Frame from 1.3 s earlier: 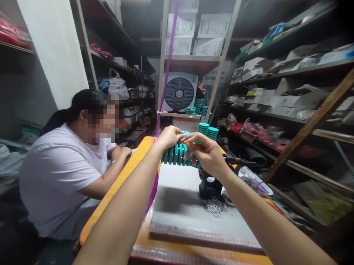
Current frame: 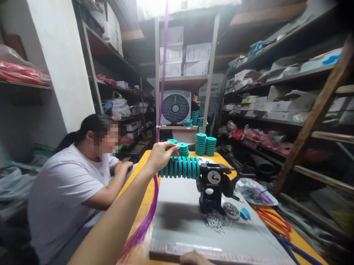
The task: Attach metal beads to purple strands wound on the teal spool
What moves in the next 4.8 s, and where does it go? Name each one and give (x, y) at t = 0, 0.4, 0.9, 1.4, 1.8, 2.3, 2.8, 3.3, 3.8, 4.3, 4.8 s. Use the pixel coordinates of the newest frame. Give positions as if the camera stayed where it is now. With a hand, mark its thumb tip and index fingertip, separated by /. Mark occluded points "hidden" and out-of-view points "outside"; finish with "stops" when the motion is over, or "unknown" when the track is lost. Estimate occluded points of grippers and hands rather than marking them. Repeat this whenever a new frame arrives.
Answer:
left hand: (179, 146)/(180, 149) (175, 131)/(177, 131) (177, 140)/(181, 137) (180, 147)/(183, 143) (176, 149)/(177, 146) (169, 143)/(172, 142) (172, 143)/(173, 141) (170, 151)/(172, 151) (170, 151)/(171, 153) stops

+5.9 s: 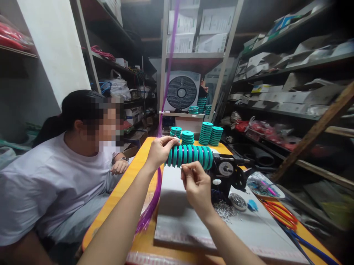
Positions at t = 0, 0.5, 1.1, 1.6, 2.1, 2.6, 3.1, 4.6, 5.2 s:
teal spool stack wound with purple strands: (189, 156) (183, 156) (183, 157) (190, 157) (182, 158) (183, 157) (189, 157) (188, 156) (184, 156)
left hand: (179, 139)/(180, 142) (179, 140)/(180, 141) (178, 140)/(180, 140) (178, 140)/(180, 142) (176, 140)/(179, 140) (173, 139)/(178, 140) (173, 140)/(178, 142) (167, 150)/(170, 153) (161, 173)/(159, 158)
right hand: (185, 165)/(183, 170) (187, 158)/(181, 153) (181, 135)/(180, 139) (177, 177)/(173, 181) (176, 141)/(174, 138) (175, 138)/(176, 142) (168, 180)/(164, 182) (185, 142)/(187, 148) (185, 141)/(187, 148)

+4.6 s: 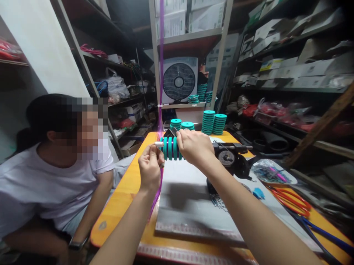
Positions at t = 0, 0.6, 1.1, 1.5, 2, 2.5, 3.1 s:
black winder crank handle: (257, 158) (257, 158) (257, 158) (257, 158) (257, 158) (257, 158) (262, 152)
left hand: (157, 145)/(162, 147) (155, 168)/(151, 153) (166, 162)/(163, 137) (165, 162)/(163, 137) (162, 161)/(163, 138) (157, 161)/(158, 138) (160, 141)/(160, 131)
right hand: (178, 134)/(182, 140) (178, 133)/(181, 140) (172, 133)/(167, 129) (156, 148)/(152, 151) (155, 160)/(154, 164) (190, 213)/(182, 207) (268, 145)/(258, 152)

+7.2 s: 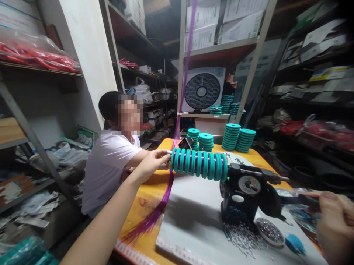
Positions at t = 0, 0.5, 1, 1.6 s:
teal spool stack wound with purple strands: (199, 164) (199, 164) (199, 164) (127, 153)
round dark spindle nut: (169, 160) (139, 191) (135, 196) (126, 205)
left hand: (174, 155)/(173, 155) (140, 196)/(142, 194) (158, 177)/(159, 166) (111, 163)/(108, 152)

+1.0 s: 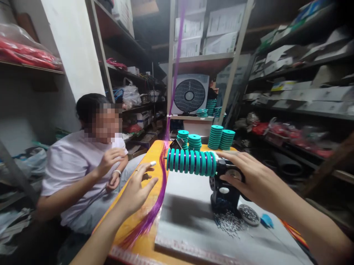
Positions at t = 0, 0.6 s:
teal spool stack wound with purple strands: (191, 162) (123, 155)
round dark spindle nut: (132, 199) (126, 208)
left hand: (156, 177)/(156, 166) (107, 166)/(102, 156)
right hand: (224, 175)/(217, 152) (143, 173)/(142, 143)

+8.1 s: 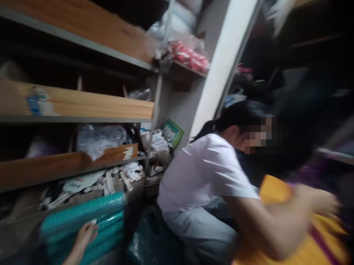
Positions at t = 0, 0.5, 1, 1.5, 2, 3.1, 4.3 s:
stack of empty teal spools: hidden outside outside outside outside outside (349, 232)

